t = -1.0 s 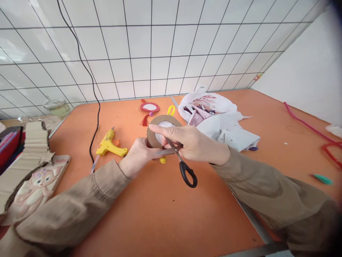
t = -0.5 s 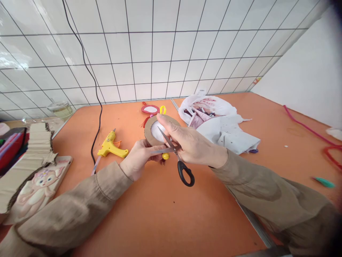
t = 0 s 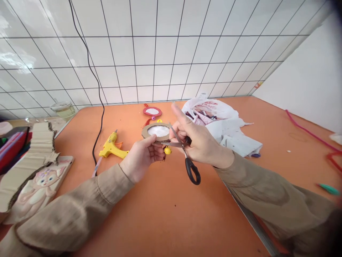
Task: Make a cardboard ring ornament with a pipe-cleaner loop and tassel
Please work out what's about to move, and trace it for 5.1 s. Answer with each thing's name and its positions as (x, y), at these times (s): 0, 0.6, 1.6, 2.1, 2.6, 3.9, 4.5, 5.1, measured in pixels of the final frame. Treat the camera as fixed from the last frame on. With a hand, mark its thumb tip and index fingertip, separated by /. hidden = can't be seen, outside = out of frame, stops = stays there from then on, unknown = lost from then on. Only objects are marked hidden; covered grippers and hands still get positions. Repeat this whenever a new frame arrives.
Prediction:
cardboard ring ornament with yellow loop and tassel: (158, 131) (157, 134) (152, 134) (152, 135) (151, 135) (154, 142) (155, 139) (152, 140)
black-handled scissors: (185, 151) (182, 153) (174, 158) (172, 159) (172, 159) (176, 155) (170, 165) (169, 160)
left hand: (157, 134)/(164, 144) (157, 134)/(166, 142) (158, 137)/(164, 145) (158, 140)/(164, 147) (161, 140)/(164, 151) (154, 137)/(162, 150) (159, 141)/(163, 145) (157, 145)/(162, 149)
right hand: (174, 142)/(163, 107) (170, 142)/(163, 107) (172, 142)/(162, 127) (168, 144)/(155, 129) (171, 144)/(152, 132) (168, 149)/(155, 121) (167, 148)/(147, 144) (167, 146)/(155, 132)

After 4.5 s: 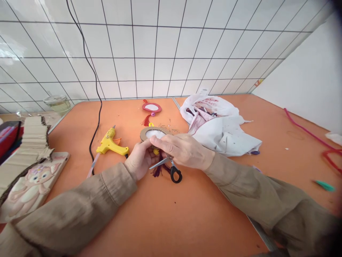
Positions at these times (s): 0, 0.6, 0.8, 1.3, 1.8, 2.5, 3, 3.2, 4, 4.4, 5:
black-handled scissors: (171, 161) (170, 157) (171, 155) (174, 153) (205, 142) (192, 147) (189, 144) (189, 145) (187, 144) (186, 146) (188, 147)
right hand: (168, 145)/(148, 140) (167, 142)/(156, 127) (165, 143)/(155, 128) (163, 144)/(157, 126) (182, 143)/(169, 134) (174, 155)/(172, 154) (173, 149)/(171, 149) (174, 151)/(171, 150) stops

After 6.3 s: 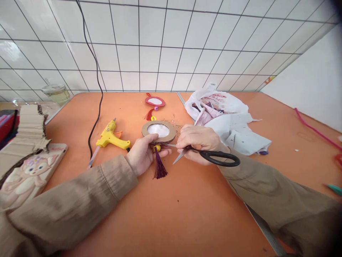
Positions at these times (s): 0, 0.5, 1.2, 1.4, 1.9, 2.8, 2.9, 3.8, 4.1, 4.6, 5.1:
black-handled scissors: (193, 150) (191, 150) (189, 151) (189, 152) (190, 150) (188, 157) (188, 156) (192, 151) (190, 153) (189, 154) (191, 155)

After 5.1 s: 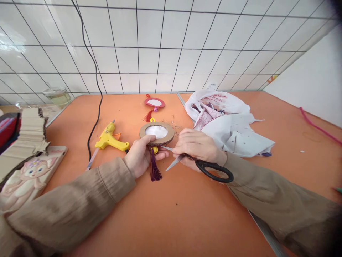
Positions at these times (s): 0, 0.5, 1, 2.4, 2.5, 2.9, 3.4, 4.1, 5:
black-handled scissors: (189, 158) (188, 158) (186, 157) (186, 161) (186, 160) (184, 159) (183, 160) stops

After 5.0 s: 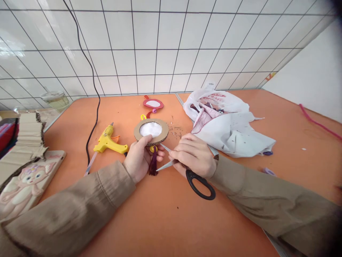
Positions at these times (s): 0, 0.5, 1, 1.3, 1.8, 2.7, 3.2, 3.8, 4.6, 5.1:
black-handled scissors: (182, 164) (181, 164) (179, 165) (178, 165) (179, 165) (185, 171) (191, 159) (186, 164) (189, 165) (198, 155)
left hand: (152, 137)/(161, 144) (153, 138)/(162, 144) (159, 141)/(165, 145) (157, 138)/(163, 144) (154, 137)/(162, 146) (161, 134)/(163, 138) (159, 134)/(163, 139) (166, 142)/(166, 141) (169, 146)/(164, 144) (165, 142)/(164, 144)
right hand: (172, 153)/(173, 161) (173, 151)/(174, 159) (171, 152)/(174, 161) (171, 152)/(172, 160) (170, 153)/(173, 162) (173, 157)/(174, 165) (179, 147)/(181, 154) (176, 152)/(175, 159) (177, 154)/(177, 161) (180, 148)/(181, 149)

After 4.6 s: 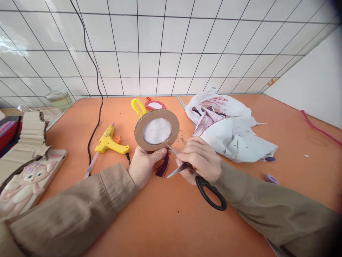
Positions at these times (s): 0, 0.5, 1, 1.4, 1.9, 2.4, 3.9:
cardboard ring ornament with yellow loop and tassel: (157, 131) (157, 130) (156, 130) (157, 131) (157, 130) (157, 130) (177, 110)
black-handled scissors: (191, 168) (200, 159) (198, 162) (195, 163) (193, 163) (203, 158) (207, 121)
left hand: (171, 149)/(166, 146) (168, 144)/(166, 147) (162, 139)/(162, 144) (164, 140)/(164, 145) (165, 141)/(165, 146) (164, 139)/(165, 142) (163, 125)/(173, 136)
right hand: (179, 157)/(179, 164) (182, 151)/(183, 152) (182, 154)/(182, 158) (181, 155)/(181, 160) (180, 155)/(179, 161) (184, 144)/(184, 145) (190, 111)/(186, 114)

